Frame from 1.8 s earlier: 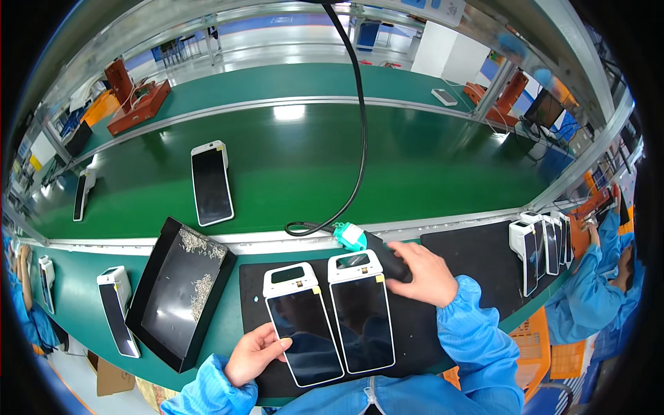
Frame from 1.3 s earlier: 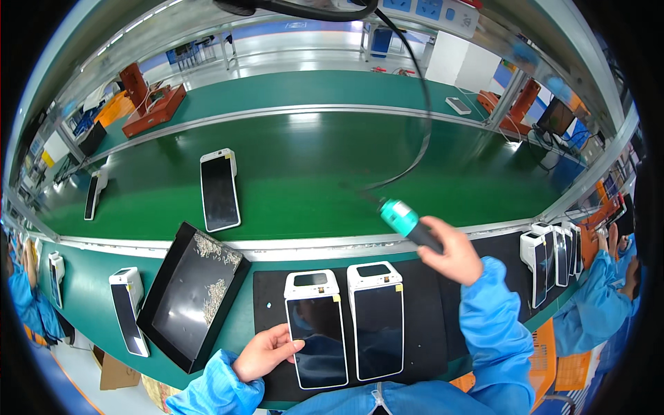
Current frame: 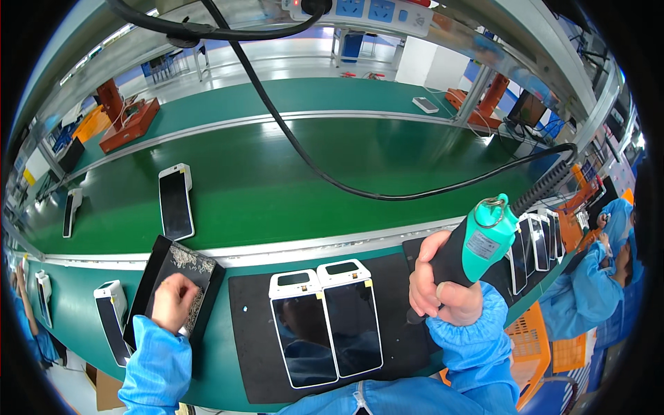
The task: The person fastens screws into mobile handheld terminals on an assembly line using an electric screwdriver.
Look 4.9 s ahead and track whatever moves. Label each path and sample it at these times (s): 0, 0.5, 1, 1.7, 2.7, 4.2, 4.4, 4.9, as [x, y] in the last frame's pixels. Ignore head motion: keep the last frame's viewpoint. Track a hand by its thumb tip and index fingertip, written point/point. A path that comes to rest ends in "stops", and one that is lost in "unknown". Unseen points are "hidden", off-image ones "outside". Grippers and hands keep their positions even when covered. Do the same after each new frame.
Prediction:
teal and black electric screwdriver: [467, 254] [452, 296] [423, 316] [406, 317] [371, 301] [395, 299] stops
left hand: [193, 292]/[190, 290] [312, 346]/[306, 341] [321, 351]/[312, 328] [324, 340]/[313, 315] [330, 370]/[324, 338] [206, 296]/[207, 289] [185, 280]/[184, 279] [305, 354]/[300, 346]
right hand: [433, 293]/[422, 251] [449, 354]/[417, 285] [418, 375]/[392, 303] [351, 384]/[345, 306] [331, 349]/[335, 278] [376, 340]/[374, 267] [377, 348]/[381, 272] [427, 364]/[380, 286]

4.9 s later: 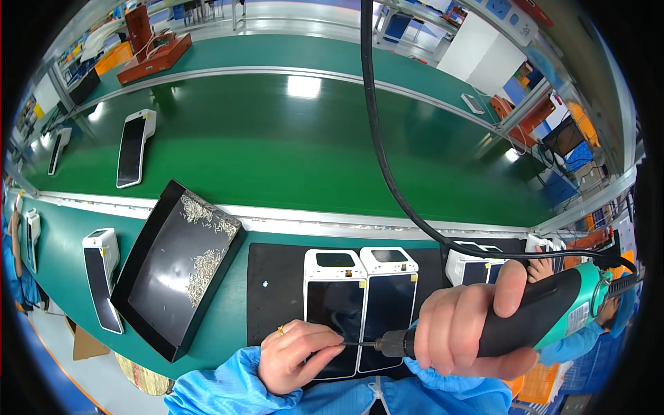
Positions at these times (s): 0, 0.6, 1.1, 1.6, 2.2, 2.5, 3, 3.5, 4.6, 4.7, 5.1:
teal and black electric screwdriver: [514, 320] [502, 321] [465, 317] [448, 310] [459, 310] [479, 330] [483, 314] [458, 313] [437, 308] [434, 307] [420, 304]
left hand: [337, 348]/[336, 340] [350, 353]/[346, 345] [331, 346]/[332, 312] [332, 346]/[334, 310] [334, 348]/[334, 309] [334, 314]/[322, 283] [339, 307]/[341, 299] [339, 308]/[338, 281] [327, 345]/[320, 305] stops
right hand: [529, 377]/[506, 299] [497, 377]/[464, 304] [412, 374]/[432, 277] [399, 367]/[415, 273] [412, 363]/[426, 272] [447, 393]/[464, 295] [461, 377]/[457, 278] [399, 373]/[420, 274] [366, 359]/[399, 269] [384, 362]/[403, 270] [334, 335]/[373, 272]

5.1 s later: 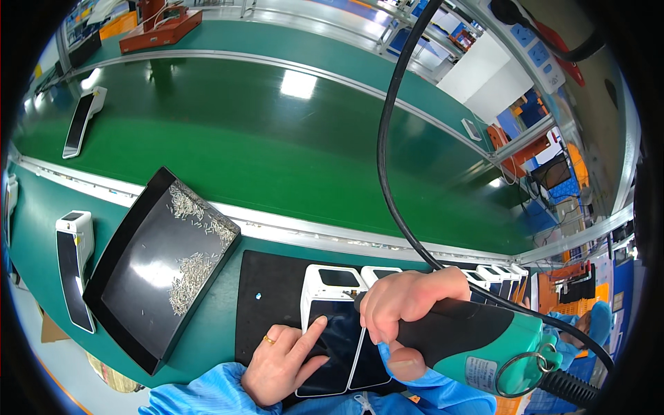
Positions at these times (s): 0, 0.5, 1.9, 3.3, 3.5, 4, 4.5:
teal and black electric screwdriver: [459, 337] [516, 337] [517, 362] [466, 344] [461, 339] [451, 341] [424, 315]
left hand: [321, 360]/[323, 321] [224, 302]/[216, 282] [334, 368]/[330, 361] [320, 367]/[322, 329] [320, 370]/[320, 332] [323, 372]/[323, 333] [320, 367]/[324, 330]
right hand: [367, 368]/[412, 306] [505, 373]/[503, 291] [524, 408]/[514, 355] [424, 404]/[443, 307] [415, 399]/[430, 300] [377, 407]/[400, 309] [317, 330]/[347, 283]

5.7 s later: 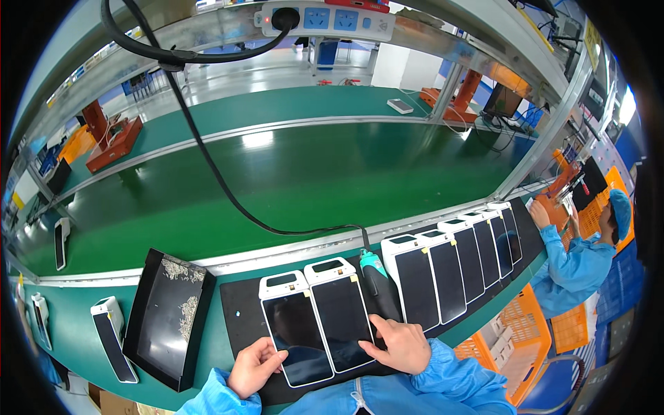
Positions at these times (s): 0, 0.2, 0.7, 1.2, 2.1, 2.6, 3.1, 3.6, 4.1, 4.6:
white handheld terminal with black screen: [296, 330] [300, 331] [168, 257] [198, 197] [149, 205] stops
white handheld terminal with black screen: [340, 315] [346, 316] [400, 204] [337, 170] [305, 186] stops
white handheld terminal with black screen: [412, 283] [412, 283] [412, 283] [412, 283] [412, 283] [398, 286] [408, 288] [416, 285] [295, 343] [260, 334]
white handheld terminal with black screen: [444, 277] [444, 277] [444, 277] [444, 277] [444, 277] [433, 278] [443, 276] [451, 276] [403, 318] [328, 319]
left hand: [284, 355]/[283, 348] [285, 354]/[287, 348] [144, 268]/[149, 274] [184, 203]/[188, 202] [384, 298]/[377, 273] [400, 310]/[380, 291] [409, 304]/[397, 278] [417, 292]/[386, 266] [288, 367]/[268, 316] [246, 361]/[218, 330]
right hand: [369, 341]/[373, 311] [362, 335]/[361, 310] [424, 213]/[411, 197] [348, 169]/[343, 165] [457, 288]/[468, 276] [438, 295]/[448, 282] [451, 280]/[449, 269] [459, 281]/[457, 270] [421, 328]/[417, 307] [347, 331]/[347, 311]

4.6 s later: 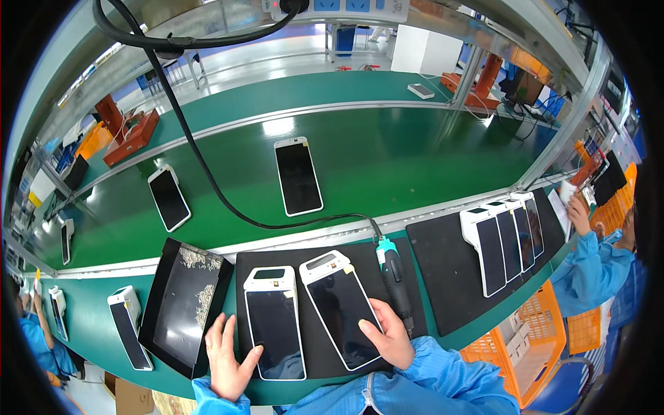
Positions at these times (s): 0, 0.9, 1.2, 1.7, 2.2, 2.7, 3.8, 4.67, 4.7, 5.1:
teal and black electric screwdriver: [394, 278] [394, 278] [394, 278] [405, 273] [460, 229] [469, 232] [502, 256] [503, 272] [502, 273] [490, 294]
white handheld terminal with black screen: [274, 325] [291, 330] [286, 318] stops
white handheld terminal with black screen: [342, 311] [365, 303] stops
left hand: [259, 351]/[232, 320] [287, 368]/[276, 346] [284, 360]/[267, 328] [200, 319]/[195, 310] [209, 308]/[207, 306] [196, 309]/[199, 305] [378, 330]/[378, 322] [377, 331]/[378, 320] [379, 331]/[380, 320] [384, 326]/[385, 310]
right hand: [361, 324]/[363, 302] [469, 258]/[489, 233] [476, 264]/[499, 235] [401, 299]/[409, 261] [455, 244]/[449, 227] [458, 234]/[449, 215] [510, 274]/[491, 228] [498, 307]/[476, 252] [498, 310]/[476, 251] [436, 353]/[420, 276]

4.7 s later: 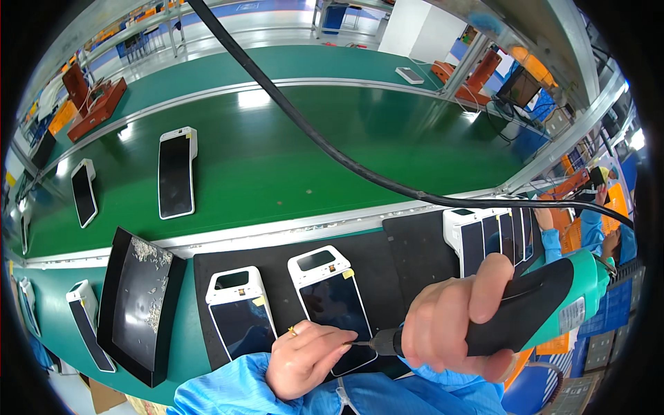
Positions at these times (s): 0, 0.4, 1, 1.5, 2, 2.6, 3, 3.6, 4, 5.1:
teal and black electric screwdriver: [506, 315] [489, 337] [468, 284] [459, 285] [450, 285] [464, 269] [480, 279] [442, 276] [459, 271] [493, 327]
left hand: [348, 348]/[350, 337] [354, 341]/[356, 324] [339, 365]/[344, 328] unknown
right hand: [503, 373]/[488, 297] [421, 407]/[414, 326] [421, 319]/[432, 243] [405, 322]/[418, 248] [371, 316]/[394, 255] [424, 307]/[422, 212] [431, 330]/[426, 255] [377, 317]/[387, 264] [392, 316]/[402, 257] [502, 388]/[467, 323]

